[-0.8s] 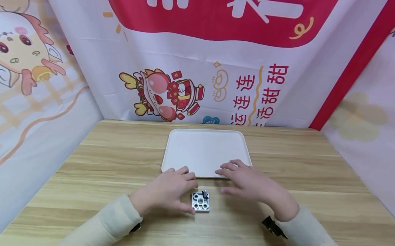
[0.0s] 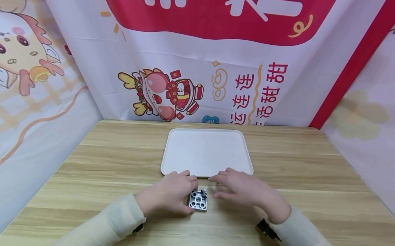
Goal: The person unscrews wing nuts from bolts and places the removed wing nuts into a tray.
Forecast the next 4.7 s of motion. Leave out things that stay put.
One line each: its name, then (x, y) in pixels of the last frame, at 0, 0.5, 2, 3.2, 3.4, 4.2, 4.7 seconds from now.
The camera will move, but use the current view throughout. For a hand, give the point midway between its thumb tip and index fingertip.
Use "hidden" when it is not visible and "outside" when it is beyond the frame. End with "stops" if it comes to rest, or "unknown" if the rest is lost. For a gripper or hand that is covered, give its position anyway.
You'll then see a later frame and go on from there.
square metal plate with bolt: (198, 200) (199, 197) (205, 170) (209, 160) (210, 160) (209, 156) (209, 155)
black wing nut: (203, 194) (205, 193) (211, 173) (214, 162) stops
left hand: (192, 201) (192, 197) (205, 171) (206, 166) (206, 166) stops
right hand: (209, 187) (206, 193) (212, 174) (213, 165) (213, 164) (211, 161) (210, 161)

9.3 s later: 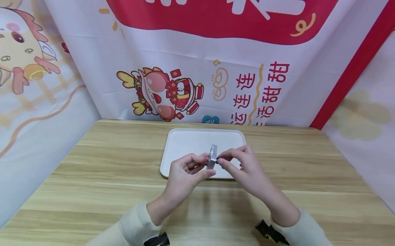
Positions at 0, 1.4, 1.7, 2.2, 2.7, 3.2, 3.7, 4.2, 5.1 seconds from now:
square metal plate with bolt: (212, 156) (213, 158) (213, 159) (213, 160) (217, 165) (215, 161) stops
right hand: (215, 160) (213, 161) (214, 162) (218, 159) (217, 163) (214, 168) (214, 165) (217, 163) (215, 157)

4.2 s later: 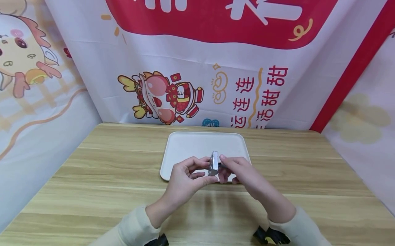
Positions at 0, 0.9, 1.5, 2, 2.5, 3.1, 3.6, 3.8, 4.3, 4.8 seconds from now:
right hand: (216, 165) (214, 160) (212, 163) (214, 159) (213, 159) (213, 162) (214, 161) (212, 162) (215, 157) (215, 159)

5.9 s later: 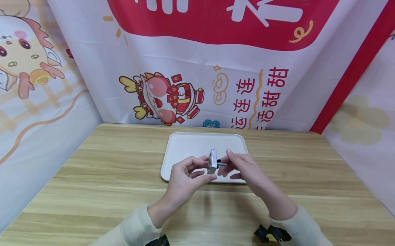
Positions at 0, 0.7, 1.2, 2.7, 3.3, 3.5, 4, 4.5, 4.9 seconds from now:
right hand: (219, 158) (217, 167) (213, 163) (212, 165) (217, 161) (217, 166) (215, 165) (213, 165) (217, 159)

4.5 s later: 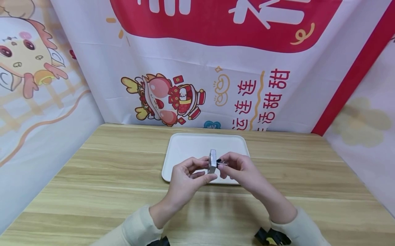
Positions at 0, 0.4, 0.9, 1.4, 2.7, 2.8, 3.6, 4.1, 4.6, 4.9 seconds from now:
right hand: (214, 165) (218, 160) (218, 167) (215, 165) (217, 162) (217, 162) (215, 162) (218, 157) (214, 162) (215, 161)

